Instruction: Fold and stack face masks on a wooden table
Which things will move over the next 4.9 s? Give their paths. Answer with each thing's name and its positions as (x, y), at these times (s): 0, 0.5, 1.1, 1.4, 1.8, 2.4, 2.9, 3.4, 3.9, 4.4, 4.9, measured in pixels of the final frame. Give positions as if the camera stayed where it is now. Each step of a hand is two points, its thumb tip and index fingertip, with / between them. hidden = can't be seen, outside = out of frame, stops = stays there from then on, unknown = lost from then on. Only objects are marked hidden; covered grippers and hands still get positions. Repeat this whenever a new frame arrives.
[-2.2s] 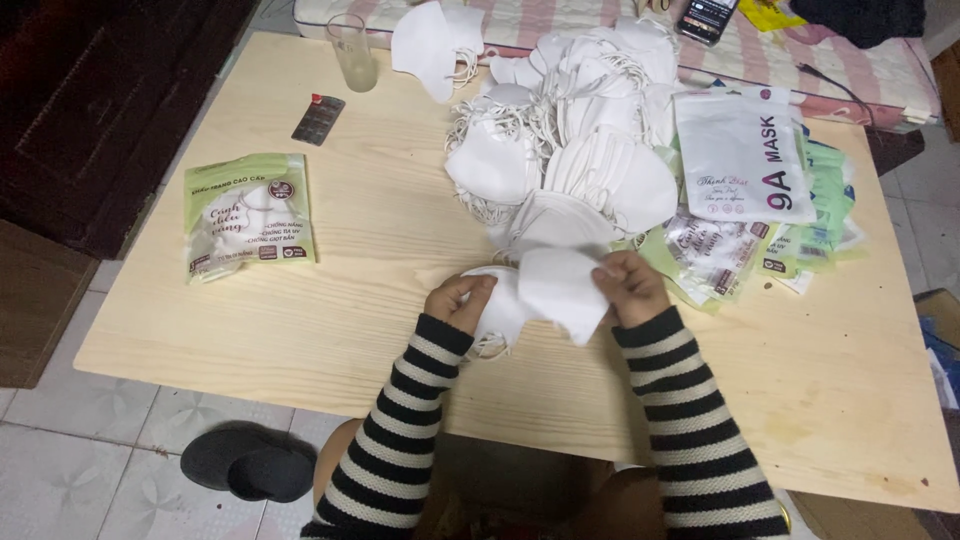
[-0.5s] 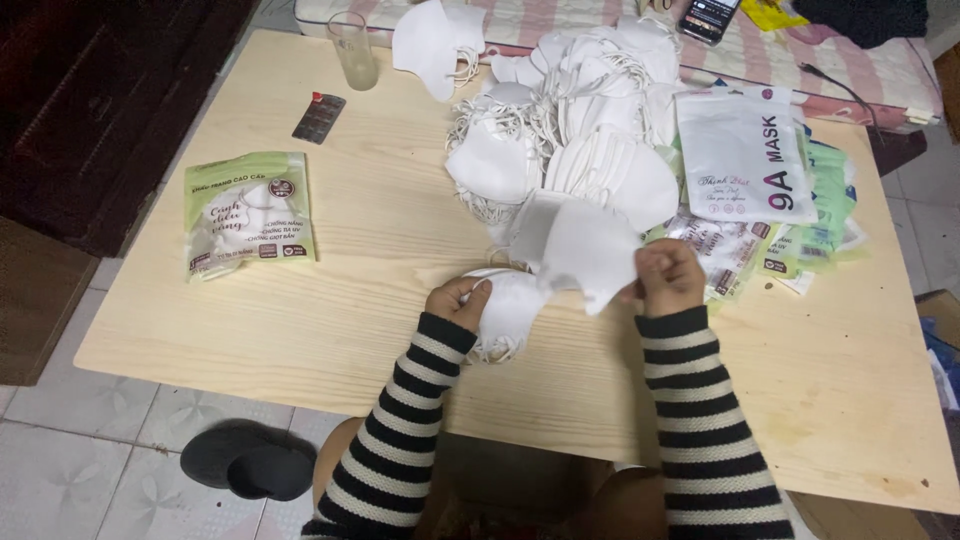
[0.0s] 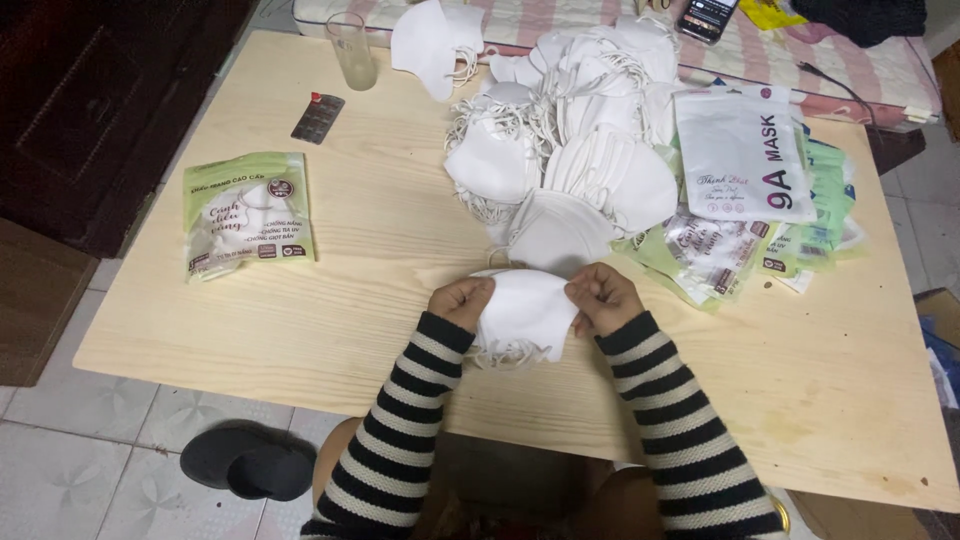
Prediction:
stack of white face masks: (518, 318) (509, 307) (506, 307) (499, 308) (517, 319) (504, 316) (518, 319) (513, 310) (512, 310) (514, 315) (513, 304)
white face mask: (562, 233) (562, 233) (599, 246) (579, 283) (534, 308) hidden hidden hidden hidden hidden hidden
white face mask: hidden hidden hidden hidden (562, 230) (550, 291) (529, 308) hidden hidden hidden hidden
white face mask: hidden hidden hidden hidden hidden (562, 229) (562, 229) (562, 229) (579, 242) (530, 294) hidden
left hand: (490, 278)/(497, 284) (478, 275)/(486, 276) (480, 276)/(486, 277) (478, 274)/(485, 275) (485, 270)/(498, 284) (475, 270)/(488, 283) (497, 285)/(497, 282) (481, 288)/(489, 260) (482, 292)/(496, 282) (487, 275)/(489, 275) (479, 274)/(485, 276)
right hand: (570, 290)/(572, 284) (568, 279)/(593, 268) (636, 247)/(648, 242) (624, 262)/(637, 252) (575, 285)/(585, 276) (592, 275)/(600, 268) (571, 282)/(578, 277) (591, 268)/(602, 254) (628, 251)/(631, 245) (582, 275)/(585, 268) (589, 268)/(595, 248)

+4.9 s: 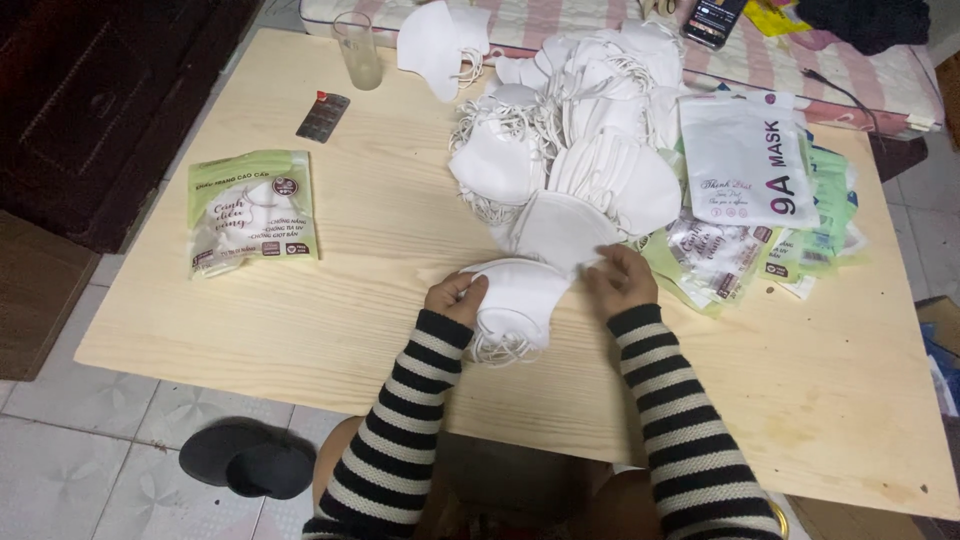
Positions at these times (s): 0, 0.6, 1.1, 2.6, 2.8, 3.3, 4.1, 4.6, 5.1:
stack of white face masks: (516, 305) (512, 305) (511, 305) (519, 319) (516, 313) (511, 309) (514, 309) (511, 313) (505, 320)
white face mask: (567, 231) (571, 239) (590, 262) hidden hidden hidden hidden hidden hidden
white face mask: hidden hidden hidden (570, 236) (575, 233) (594, 260) (519, 298) hidden hidden
white face mask: hidden hidden hidden hidden hidden hidden (552, 233) (575, 240) (552, 295)
left hand: (482, 274)/(488, 276) (481, 274)/(487, 277) (474, 272)/(484, 275) (497, 287)/(503, 289) (490, 281)/(495, 274) (482, 273)/(494, 269) (485, 276)/(490, 266) (477, 280)/(478, 251) (487, 264)/(498, 274)
right hand: (592, 269)/(599, 249) (611, 252)/(611, 249) (637, 255)/(638, 248) (590, 258)/(617, 232) (615, 245)/(618, 242) (637, 264)/(642, 254) (575, 269)/(585, 246) (598, 265)/(611, 243) (604, 284)/(610, 268)

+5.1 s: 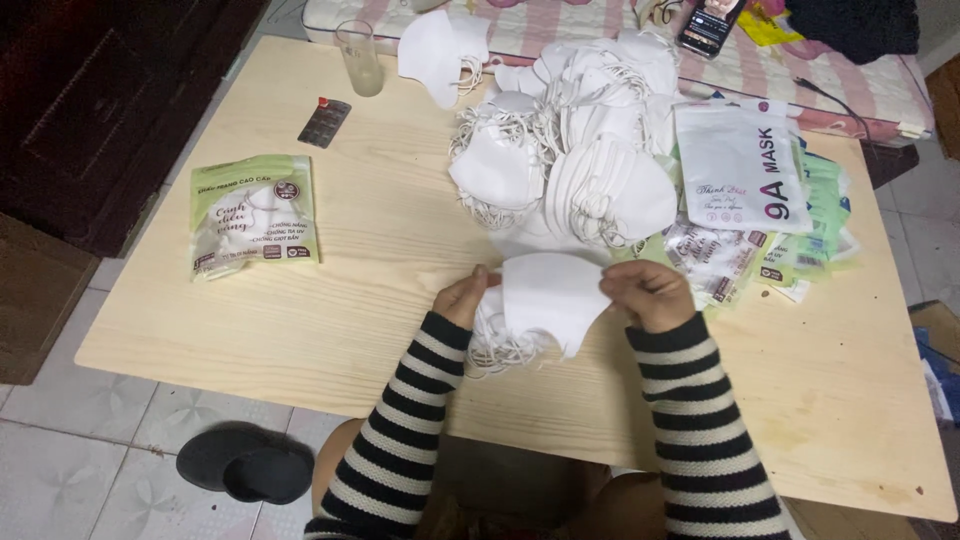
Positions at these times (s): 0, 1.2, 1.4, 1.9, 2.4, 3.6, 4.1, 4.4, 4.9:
bunch of white face masks: (615, 191) (607, 191) (606, 188) (607, 190) (604, 191) (624, 263) stops
left hand: (488, 267)/(499, 277) (493, 291)/(500, 287) (492, 291)/(499, 286) (493, 289)/(501, 285) (494, 292)/(502, 287) (492, 283)/(506, 278) (495, 285)/(508, 279) stops
right hand: (603, 287)/(609, 271) (606, 187)/(661, 154) (578, 184)/(647, 144) (589, 196)/(653, 150) (612, 200)/(661, 152) (647, 259)/(689, 229) (621, 274)/(655, 255) (624, 275)/(644, 267) (624, 274)/(650, 256)

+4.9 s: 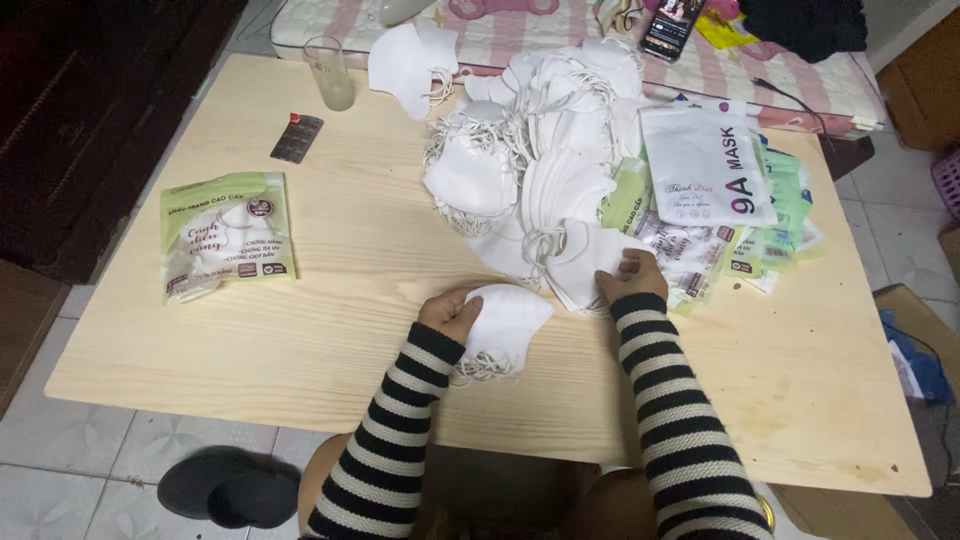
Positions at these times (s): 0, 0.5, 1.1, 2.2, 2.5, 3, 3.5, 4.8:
white face mask: (605, 262) (595, 261) (593, 262) (588, 260) (583, 258) (533, 323) (521, 323) (515, 325)
right hand: (600, 274)/(624, 255) (600, 273)/(618, 255) (603, 271)/(617, 265) (629, 254)/(623, 241) (604, 262)/(604, 247) (553, 300)/(552, 278) (536, 300)/(536, 285) (518, 302)/(522, 283)

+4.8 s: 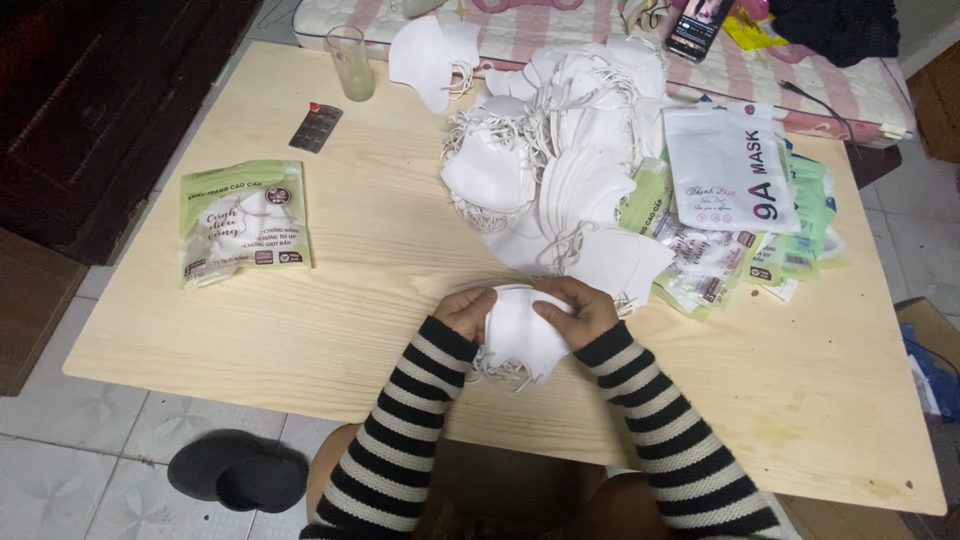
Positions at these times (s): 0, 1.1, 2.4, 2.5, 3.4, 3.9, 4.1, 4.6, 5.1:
white face mask: (626, 261) (626, 261) (610, 249) (612, 241) (529, 330) (521, 328) (521, 328) (527, 321) (526, 334)
right hand: (532, 302)/(537, 283) (541, 301)/(544, 296) (631, 273)/(620, 255) (638, 258)/(639, 248) (540, 303)/(540, 287) (535, 297)/(536, 294) (537, 297)/(536, 293) (547, 290)/(548, 285) (544, 293)/(545, 284)

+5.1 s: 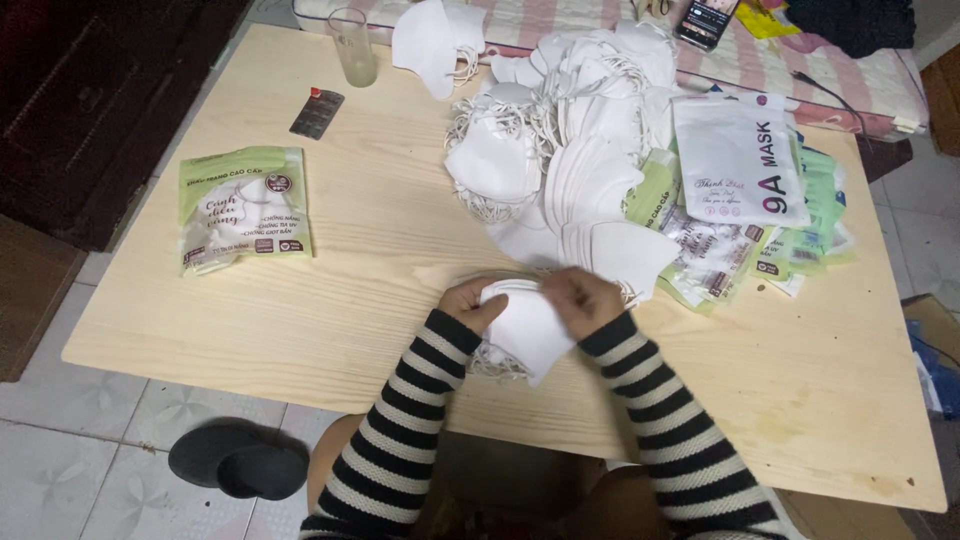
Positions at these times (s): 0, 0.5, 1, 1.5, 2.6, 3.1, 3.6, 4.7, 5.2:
white face mask: (634, 256) (632, 251) (622, 248) (520, 314) hidden hidden hidden hidden hidden
white face mask: hidden hidden hidden (631, 258) (634, 247) (527, 296) (520, 308) hidden hidden
white face mask: hidden hidden hidden hidden hidden (631, 257) (631, 257) (634, 245) (525, 308)
left hand: (506, 292)/(507, 283) (494, 291)/(498, 268) (489, 290)/(503, 284) (498, 291)/(501, 298) (480, 277)/(492, 274) (483, 272)/(495, 267) (497, 278)/(506, 276) stops
right hand: (549, 287)/(550, 278) (619, 275)/(621, 260) (613, 275)/(613, 264) (530, 332)/(528, 317) (629, 266)/(626, 255) (539, 313)/(530, 298) (531, 317)/(522, 303) (631, 264)/(631, 259) (537, 319)/(537, 312)

